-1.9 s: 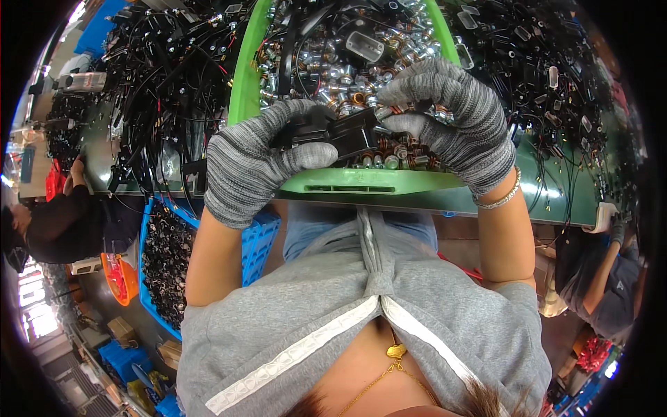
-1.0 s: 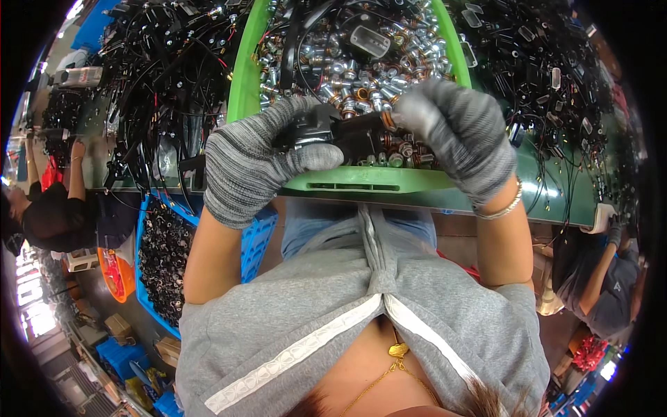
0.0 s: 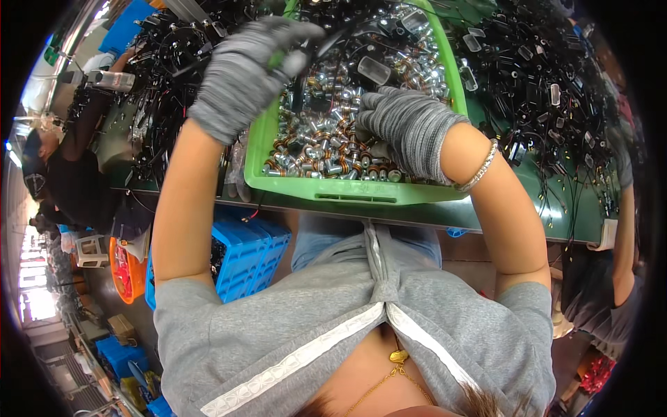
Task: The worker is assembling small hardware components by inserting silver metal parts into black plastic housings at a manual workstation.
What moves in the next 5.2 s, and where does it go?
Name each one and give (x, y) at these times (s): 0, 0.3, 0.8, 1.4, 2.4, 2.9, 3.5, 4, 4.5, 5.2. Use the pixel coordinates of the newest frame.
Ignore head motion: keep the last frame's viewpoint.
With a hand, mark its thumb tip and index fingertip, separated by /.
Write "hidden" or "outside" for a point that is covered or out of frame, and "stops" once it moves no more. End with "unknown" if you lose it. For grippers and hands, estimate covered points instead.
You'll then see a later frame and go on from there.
black plastic housing with cable: (373, 71) (381, 70) (362, 32) (290, 133) (302, 113) (308, 108) (307, 104) (307, 106) (305, 106) (307, 115)
left hand: (305, 58)/(320, 29) (364, 83)/(394, 57) (354, 30)/outside (312, 152)/(311, 78) (334, 124)/(305, 94) (333, 118)/(304, 90) (329, 115)/(303, 90) (329, 119)/(304, 91) (330, 121)/(304, 91) (338, 135)/(308, 93)
right hand: (380, 144)/(369, 132) (384, 140)/(371, 126) (374, 154)/(366, 141) (403, 111)/(403, 68) (384, 101)/(380, 84) (371, 113)/(363, 101) (376, 110)/(365, 107) (384, 120)/(368, 120) (382, 119)/(376, 113) (369, 101)/(360, 79)

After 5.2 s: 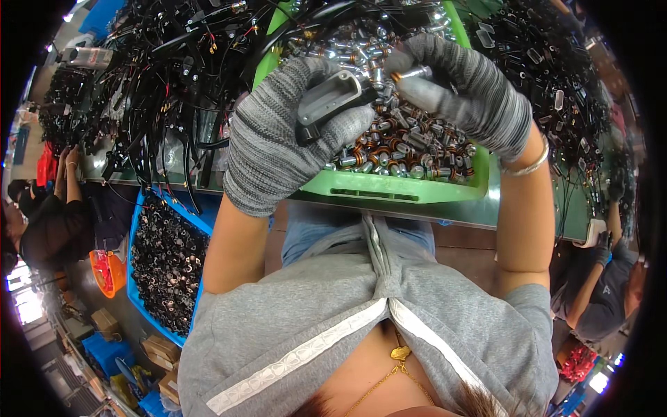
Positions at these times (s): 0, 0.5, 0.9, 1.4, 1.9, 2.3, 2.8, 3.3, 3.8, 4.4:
black plastic housing with cable: (330, 99) (326, 107) (330, 113) (345, 124) (334, 119) (335, 128) (334, 122) (330, 121) (337, 126) (334, 120)
silver bolt with orange rings: (412, 74) (395, 90) (387, 102) (384, 111) (398, 99) stops
left hand: (361, 124)/(331, 74) (364, 135)/(331, 78) (362, 142)/(341, 82) (359, 142)/(345, 82) (363, 144)/(341, 82) (357, 152)/(346, 93) (356, 143)/(340, 79) (355, 151)/(340, 82) (358, 144)/(345, 89) (360, 144)/(346, 89)
right hand: (402, 91)/(392, 65) (388, 102)/(377, 74) (381, 116)/(368, 85) (384, 115)/(383, 95) (391, 118)/(376, 57) (395, 122)/(393, 82) (402, 114)/(393, 79) (402, 113)/(393, 86) (394, 112)/(394, 91) (419, 114)/(401, 75)

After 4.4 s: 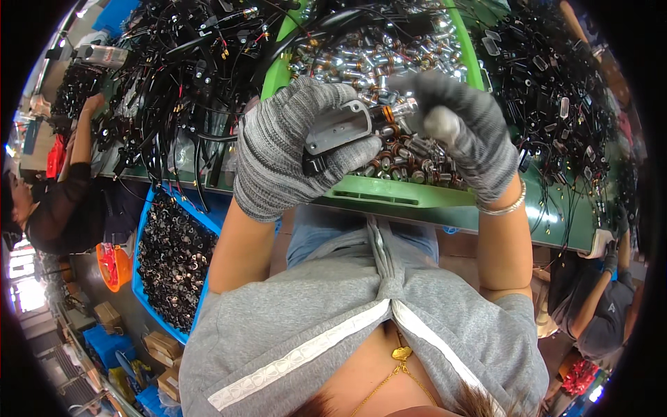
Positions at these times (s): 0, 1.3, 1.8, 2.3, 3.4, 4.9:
black plastic housing with cable: hidden hidden hidden (382, 52) (399, 84) (404, 86)
silver bolt with orange rings: hidden hidden hidden (466, 78) (458, 59) (456, 61)
left hand: (364, 151)/(350, 97) (339, 16)/outside (338, 13)/outside (317, 65)/(305, 43) (333, 87)/(320, 67) (324, 89)/(319, 66)
right hand: (420, 122)/(404, 84) (478, 92)/(468, 86) (414, 121)/(410, 104) (470, 90)/(467, 72) (455, 68)/(456, 46) (456, 71)/(461, 47)

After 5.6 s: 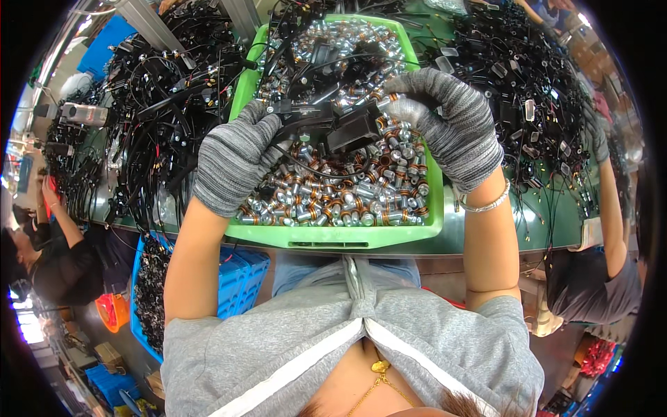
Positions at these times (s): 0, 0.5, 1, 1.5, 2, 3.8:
black plastic housing with cable: (352, 127) (354, 130) (324, 78) (221, 44) (251, 44) (265, 71)
black plastic housing with cable: hidden hidden hidden (342, 76) (310, 93) (312, 105)
silver bolt with orange rings: hidden hidden hidden hidden (371, 105) (345, 89)
left hand: (280, 145)/(272, 120) (283, 144)/(276, 119) (268, 117)/(256, 98) (227, 75)/(238, 78) (254, 110)/(252, 87) (270, 107)/(271, 94)
right hand: (387, 109)/(392, 92) (390, 117)/(389, 81) (388, 159)/(384, 143) (384, 179)/(376, 166) (375, 118)/(369, 92) (363, 85)/(365, 87)

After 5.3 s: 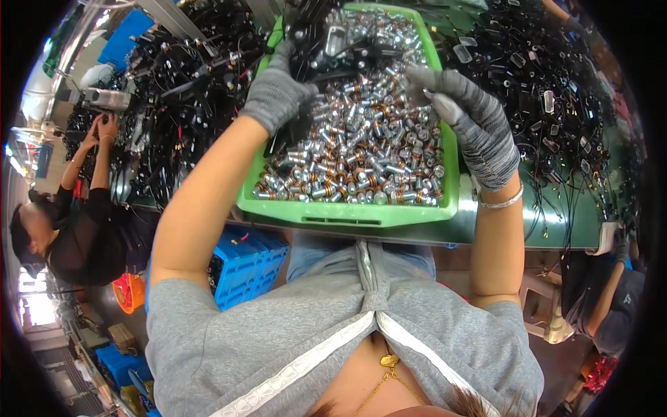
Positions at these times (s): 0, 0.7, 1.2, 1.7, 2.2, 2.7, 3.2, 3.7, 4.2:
black plastic housing with cable: hidden (217, 63) (205, 66) (216, 59) (222, 61) (239, 57) (239, 45) (227, 50) (228, 56)
silver bolt with orange rings: hidden (160, 44) (138, 56) (156, 40) (164, 35) (174, 29) (179, 3) (169, 13) (160, 20)
black plastic housing with cable: (331, 40) (298, 73) (286, 74) (294, 75) (304, 77) (317, 85) (316, 76) (312, 76) (311, 83)
silver bolt with orange rings: hidden (295, 7) (278, 5) (290, 2) (301, 2) (317, 9) hidden hidden hidden
black plastic housing with cable: hidden (383, 125) (378, 119) (394, 117) (406, 120) (419, 132) (421, 113) (419, 114) (419, 124)
silver bolt with orange rings: (428, 94) (501, 133) (478, 163) (487, 157) (490, 155) (489, 169) (489, 149) (492, 155) (485, 161)
left hand: (320, 95)/(286, 46) (283, 139)/(263, 108) (282, 146)/(248, 109) (290, 141)/(273, 115) (300, 137)/(279, 113) (304, 145)/(272, 108) (305, 146)/(267, 103) (305, 142)/(271, 105) (301, 143)/(269, 110)
right hand: (435, 102)/(424, 76) (490, 146)/(509, 119) (465, 185)/(487, 150) (475, 178)/(497, 140) (488, 168)/(498, 141) (507, 152)/(489, 133) (509, 156)/(496, 126) (499, 172)/(499, 134) (510, 161)/(487, 144)

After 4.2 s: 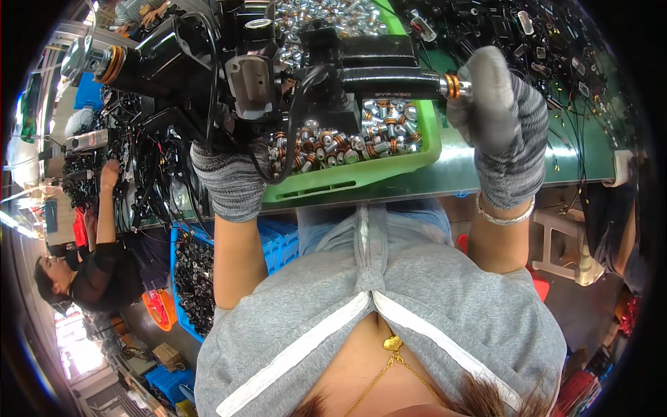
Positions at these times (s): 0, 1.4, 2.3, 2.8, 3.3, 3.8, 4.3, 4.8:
black plastic housing with cable: (167, 65) (235, 55) (301, 83) (307, 92) (312, 70) (141, 32) hidden hidden
silver bolt with orange rings: (96, 60) (180, 24) (289, 31) (313, 37) (370, 43) hidden hidden hidden
black plastic housing with cable: (252, 60) (289, 48) hidden hidden hidden hidden hidden hidden
black plastic housing with cable: (380, 69) (399, 71) (420, 100) (420, 109) (423, 116) outside hidden hidden
silver bolt with orange rings: (455, 87) (468, 90) (471, 123) (469, 130) (473, 141) hidden hidden hidden
left hand: (261, 121)/(222, 100) (267, 126)/(233, 103) (289, 130)/(252, 99) (281, 126)/(261, 94) (301, 127)/(258, 84) (197, 52)/(165, 43) (158, 56)/(158, 59) (172, 31)/(174, 34)
right hand: (482, 77)/(455, 68) (438, 121)/(433, 97) (323, 28)/outside (318, 16)/(338, 21) (372, 41)/outside unknown

